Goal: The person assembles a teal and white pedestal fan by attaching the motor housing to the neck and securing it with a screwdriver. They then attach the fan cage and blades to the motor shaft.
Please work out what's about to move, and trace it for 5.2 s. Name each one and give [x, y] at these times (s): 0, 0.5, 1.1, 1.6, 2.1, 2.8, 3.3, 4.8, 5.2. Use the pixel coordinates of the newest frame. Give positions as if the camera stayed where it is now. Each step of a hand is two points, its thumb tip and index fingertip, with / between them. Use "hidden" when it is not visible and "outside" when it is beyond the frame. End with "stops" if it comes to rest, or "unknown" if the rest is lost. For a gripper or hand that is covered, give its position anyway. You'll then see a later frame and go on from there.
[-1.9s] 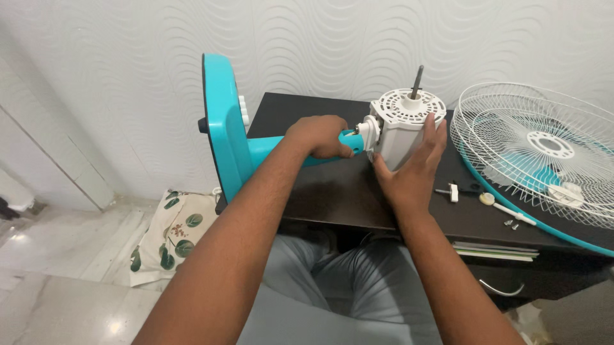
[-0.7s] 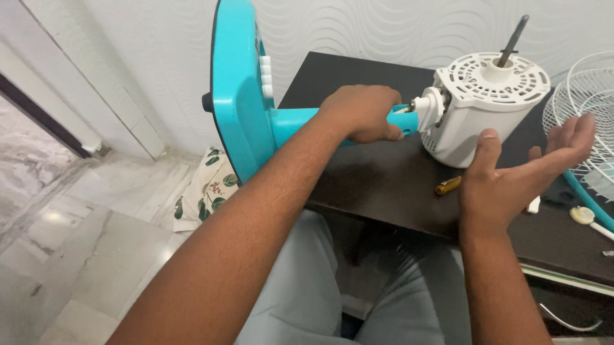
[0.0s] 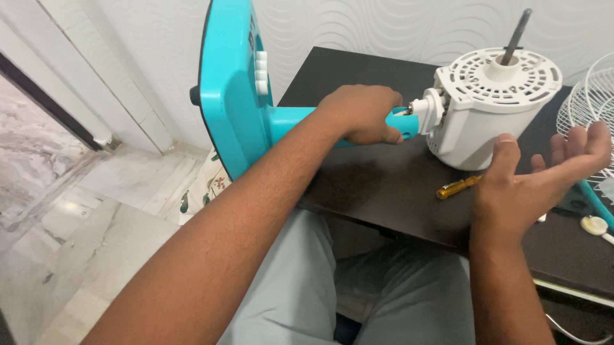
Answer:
teal fan stand with white motor housing: [297, 118] [315, 122] [325, 121] [323, 121] [321, 120] stops
white wing-head bolt: [542, 218] [542, 218] [542, 218] [542, 218] [559, 213] [567, 223] [566, 228] [557, 236] [557, 236]
left hand: [395, 145]/[394, 110] [406, 153]/[405, 120] [414, 154]/[406, 123] [418, 152]/[410, 121] [420, 153]/[413, 117] [424, 148]/[413, 119] stops
right hand: [504, 160]/[590, 142] [562, 205]/outside outside [605, 238]/outside [565, 228]/[575, 227] [553, 236]/[582, 212] [557, 238]/[586, 218] [500, 281]/[571, 263] [494, 284]/[573, 262]

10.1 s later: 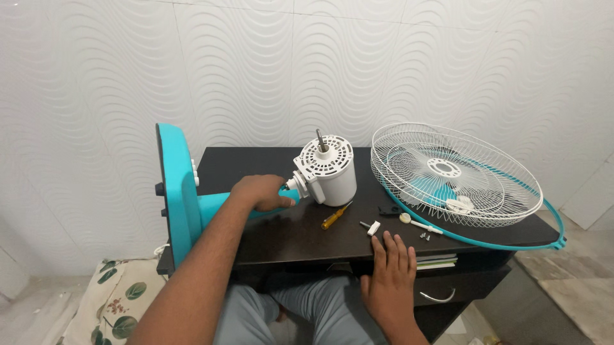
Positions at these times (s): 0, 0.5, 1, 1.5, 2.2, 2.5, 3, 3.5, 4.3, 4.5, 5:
yellow screwdriver: [336, 216] [336, 216] [336, 216] [332, 221] [311, 224] [309, 223] [311, 223] [310, 222] [326, 220] stops
white wing-head bolt: [372, 228] [372, 228] [372, 228] [372, 228] [372, 228] [372, 228] [372, 228] [372, 228] [372, 228] [361, 225] [333, 216]
left hand: [292, 205]/[281, 186] [292, 208]/[281, 187] [291, 208]/[280, 188] [298, 189]/[285, 195] [298, 187]/[285, 195] [297, 186]/[286, 195] [298, 186]/[284, 195] [298, 186]/[284, 195] [297, 188]/[283, 196] [298, 188]/[283, 195] [300, 195]/[287, 201]
right hand: [367, 275]/[376, 236] [372, 249]/[380, 223] [371, 246]/[381, 216] [320, 230]/[331, 213] [319, 223]/[318, 227] [318, 220]/[316, 235] [320, 219]/[317, 234] [319, 221]/[315, 230] [352, 232]/[351, 213] [378, 234]/[368, 222] [337, 225]/[339, 217]

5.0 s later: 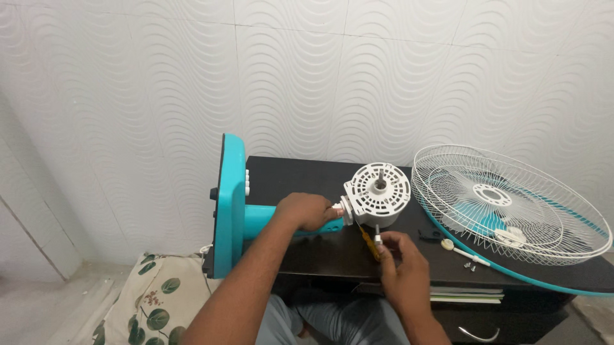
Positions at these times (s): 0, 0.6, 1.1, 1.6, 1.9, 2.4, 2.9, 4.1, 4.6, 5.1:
white wing-head bolt: [378, 238] [336, 242] [337, 237] [332, 244] [336, 237] [334, 241] [333, 243] [336, 233] stops
left hand: [343, 211]/[327, 215] [345, 212]/[330, 216] [346, 210]/[326, 217] [341, 212]/[321, 221] [343, 213]/[323, 219] [342, 211]/[321, 219] [345, 213]/[323, 223] [347, 204]/[324, 211] [343, 200]/[321, 209] [342, 198]/[322, 205]
right hand: [380, 246]/[382, 238] [338, 248]/[339, 242] [338, 241]/[340, 234] [330, 251]/[334, 232] [332, 240]/[341, 230] [336, 243]/[337, 235] [341, 237]/[342, 235] [338, 233]/[342, 239] [337, 245]/[339, 239] [328, 254]/[335, 255]

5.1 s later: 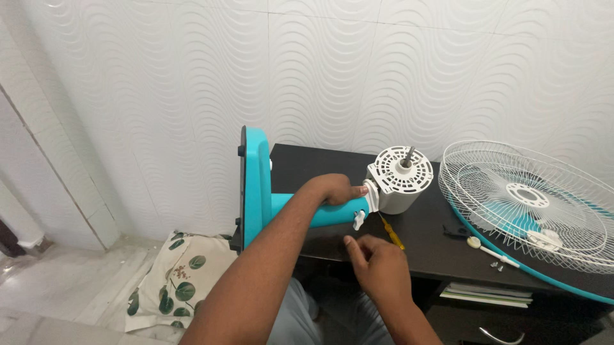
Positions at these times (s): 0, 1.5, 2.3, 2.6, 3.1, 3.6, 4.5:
teal fan stand with white motor housing: [285, 200] [286, 201] [291, 203] [292, 202] [292, 204] [288, 203] [327, 194]
white wing-head bolt: [359, 219] [361, 218] [360, 217] [363, 219] [363, 220] [409, 230] [419, 220]
left hand: [367, 189]/[345, 195] [368, 190]/[346, 196] [371, 192]/[341, 208] [370, 190]/[347, 206] [372, 191]/[352, 200] [372, 190]/[347, 199] [378, 174]/[366, 155]
right hand: [350, 242]/[357, 244] [349, 241]/[365, 240] [363, 215]/[360, 229] [373, 217]/[370, 220] [356, 225]/[356, 242] [404, 234]/[422, 246] [414, 125]/[443, 34]

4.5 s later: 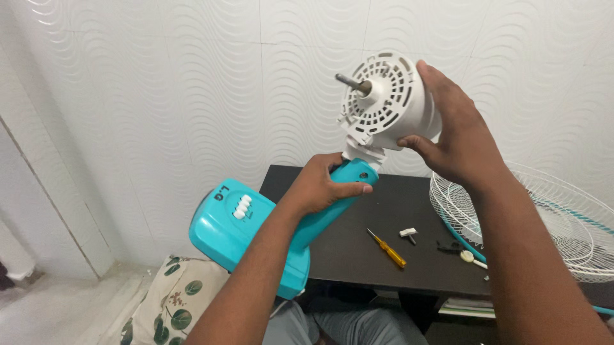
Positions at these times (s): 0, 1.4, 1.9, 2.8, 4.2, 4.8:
teal fan stand with white motor housing: [319, 216] [296, 192] [299, 200] [300, 201] [292, 195] [298, 195]
yellow screwdriver: [387, 248] [371, 237] [317, 187] [305, 176] [303, 212] [312, 196]
left hand: [368, 194]/[356, 176] [295, 120]/[301, 135] [294, 125]/[301, 137] [298, 126]/[304, 135] [306, 128]/[306, 134] [306, 127]/[306, 133]
right hand: [399, 147]/[419, 65] [370, 243]/[376, 232] [315, 187]/[322, 180] [313, 173]/[318, 162] [303, 201]/[312, 189] [315, 192]/[318, 174]

